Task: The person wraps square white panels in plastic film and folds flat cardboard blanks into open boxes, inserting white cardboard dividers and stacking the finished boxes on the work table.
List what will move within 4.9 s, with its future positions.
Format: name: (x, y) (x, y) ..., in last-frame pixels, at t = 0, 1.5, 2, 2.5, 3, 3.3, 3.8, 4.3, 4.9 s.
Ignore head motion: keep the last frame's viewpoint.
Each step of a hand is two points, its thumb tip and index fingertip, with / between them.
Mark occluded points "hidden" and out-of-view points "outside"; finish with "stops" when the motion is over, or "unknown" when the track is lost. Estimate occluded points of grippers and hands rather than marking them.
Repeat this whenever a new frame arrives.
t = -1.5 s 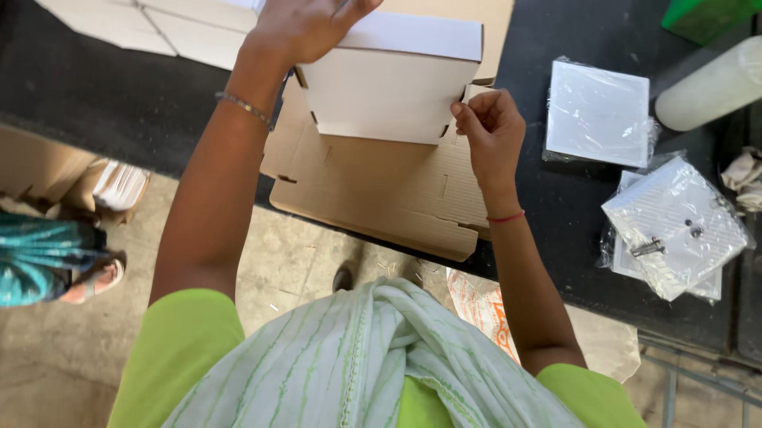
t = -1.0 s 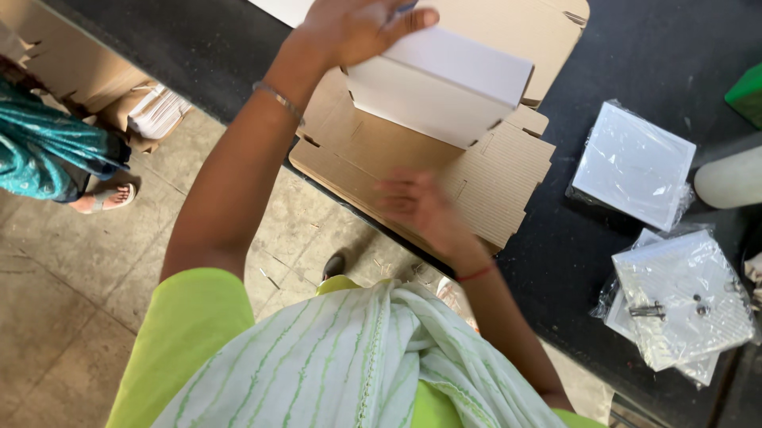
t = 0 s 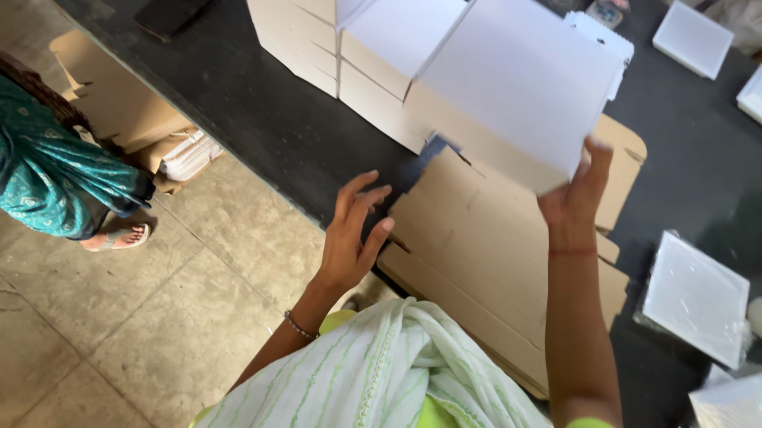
closed white cardboard box: (514, 93) (405, 30) (423, 65) stops
brown and white folding cardboard box: (500, 244) (500, 244) (505, 238) (510, 243) (543, 257) (526, 248) (518, 246) stops
left hand: (387, 219)/(383, 190) (375, 155)/(371, 135) (397, 220)/(396, 201) (403, 229)/(393, 203) (403, 239)/(402, 221) (423, 239)/(427, 230) (487, 310)/(487, 266) (498, 250)/(498, 210) (508, 183)/(482, 163)
right hand: (593, 141)/(561, 120) (472, 63)/(491, 55) (546, 263)/(586, 257) (584, 340)/(609, 346) (665, 395)/(650, 357) (599, 356)/(603, 338) (485, 307)/(522, 288) (519, 257)/(547, 242) (581, 243)/(610, 253)

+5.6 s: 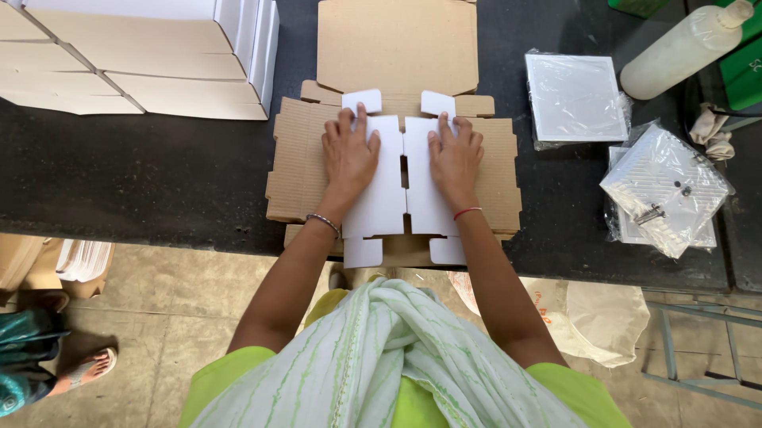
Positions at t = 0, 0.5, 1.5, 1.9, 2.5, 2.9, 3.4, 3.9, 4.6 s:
brown and white folding cardboard box: (402, 149) (402, 153) (405, 160) (406, 162) (408, 171) (408, 162) (405, 150) (409, 153) (420, 144)
left hand: (377, 133)/(359, 105) (391, 125)/(378, 117) (273, 142)/(289, 130) (389, 289)/(373, 257) (365, 249)/(359, 220) (363, 249)/(357, 218) (306, 72)/(335, 72) (310, 71)/(352, 94) (363, 132)/(346, 111)
right hand: (432, 135)/(443, 117) (420, 117)/(427, 118) (564, 138)/(521, 140) (446, 277)/(451, 265) (404, 287)/(403, 264) (413, 250)/(404, 233) (419, 228)/(413, 223) (418, 225)/(414, 223) (453, 213)/(422, 206)

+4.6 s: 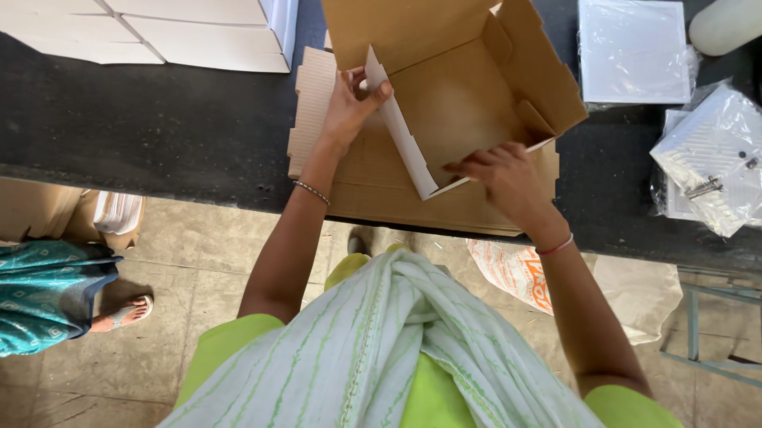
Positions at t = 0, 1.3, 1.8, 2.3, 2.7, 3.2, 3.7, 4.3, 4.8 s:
brown and white folding cardboard box: (452, 101) (478, 78) (478, 75) (468, 87) (430, 92) (438, 110) (427, 103) (425, 97) (430, 102)
left hand: (391, 86)/(373, 63) (433, 165)/(416, 148) (466, 136)/(447, 132) (388, 106)/(401, 93) (433, 128)/(432, 110) (455, 208)/(423, 170) (438, 190)/(428, 178) (422, 158)/(418, 124) (446, 174)/(432, 171)
right hand: (484, 178)/(451, 169) (497, 152)/(488, 139) (476, 141)/(488, 140) (452, 185)/(454, 157) (534, 106)/(523, 95) (515, 173)/(503, 144) (509, 160)/(488, 155) (494, 141)/(470, 109) (468, 170)/(471, 155)

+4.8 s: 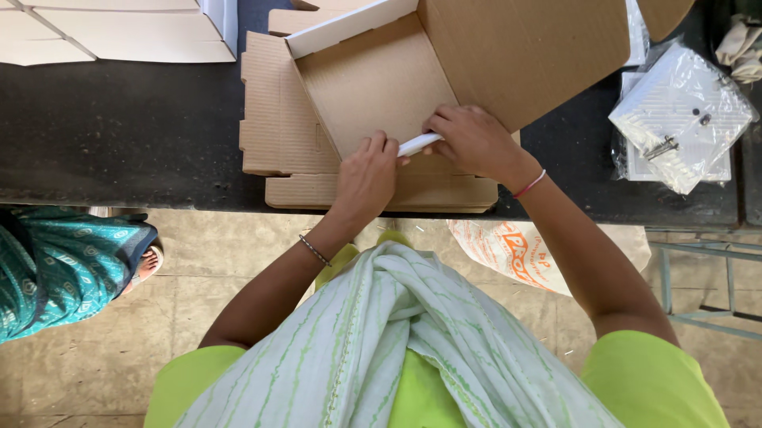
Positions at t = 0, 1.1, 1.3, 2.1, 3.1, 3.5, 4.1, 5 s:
plastic-wrapped square white panel with spring clips: (682, 118) (697, 120) (687, 122) (712, 73) (376, 95) (381, 97) (381, 97) hidden
left hand: (406, 156)/(392, 154) (418, 176)/(413, 143) (419, 176)/(414, 143) (439, 166)/(424, 141) (267, 159)/(268, 126) unknown
right hand: (428, 149)/(430, 133) (619, 140)/(668, 110) (611, 141)/(641, 117) (718, 99)/(731, 63) (364, 139)/(358, 112) outside (487, 27)/outside (441, 168)/(451, 102)

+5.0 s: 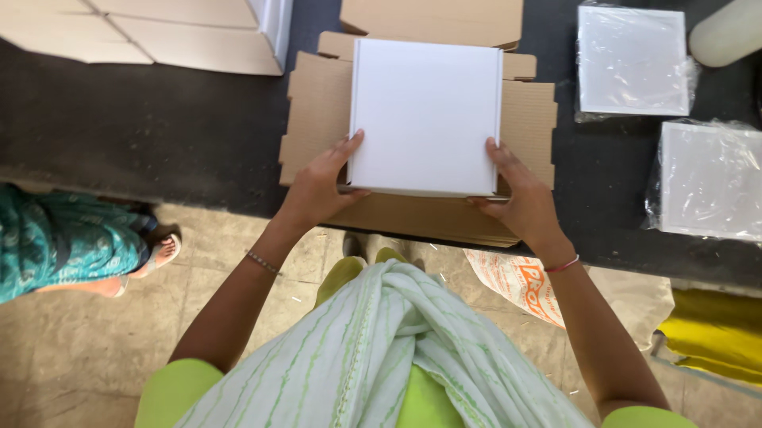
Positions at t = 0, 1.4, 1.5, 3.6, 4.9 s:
brown and white folding cardboard box: (425, 117) (432, 39) (433, 39) (438, 61) (429, 116)
left hand: (367, 193)/(361, 130) outside outside (436, 3)/(396, 9) (343, 134)/(336, 121)
right hand: (471, 201)/(490, 140) outside outside (547, 169)/(517, 162) (521, 142)/(482, 129)

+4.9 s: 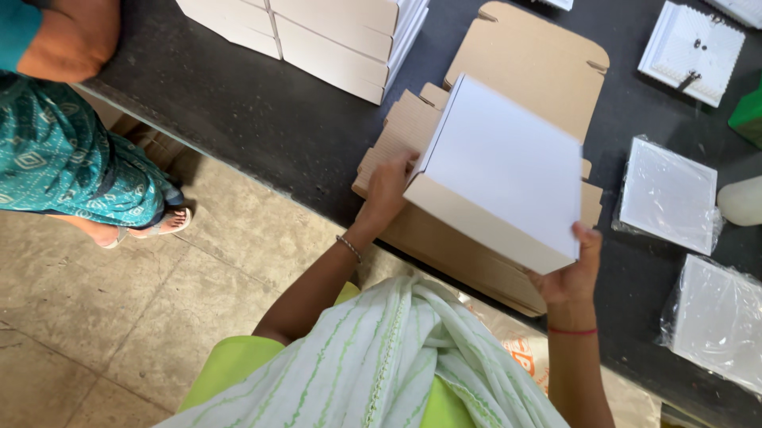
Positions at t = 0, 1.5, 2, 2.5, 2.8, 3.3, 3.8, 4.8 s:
brown and white cardboard box blank: (524, 83) (524, 83) (524, 83) (488, 192) (493, 193) (496, 200) (499, 189) (501, 185)
left hand: (421, 166)/(417, 154) (400, 159)/(399, 136) (405, 163)/(401, 137) (380, 189)/(359, 158) (380, 185)/(360, 156) (390, 195)/(368, 166) (391, 186)/(369, 167) (485, 247)/(469, 203)
right hand: (582, 220)/(547, 201) (458, 51)/(445, 57) (414, 242)/(419, 203) (542, 282)/(558, 265) (466, 254)/(504, 222) (598, 289)/(619, 277) (596, 260)/(612, 253) (484, 244)/(523, 220)

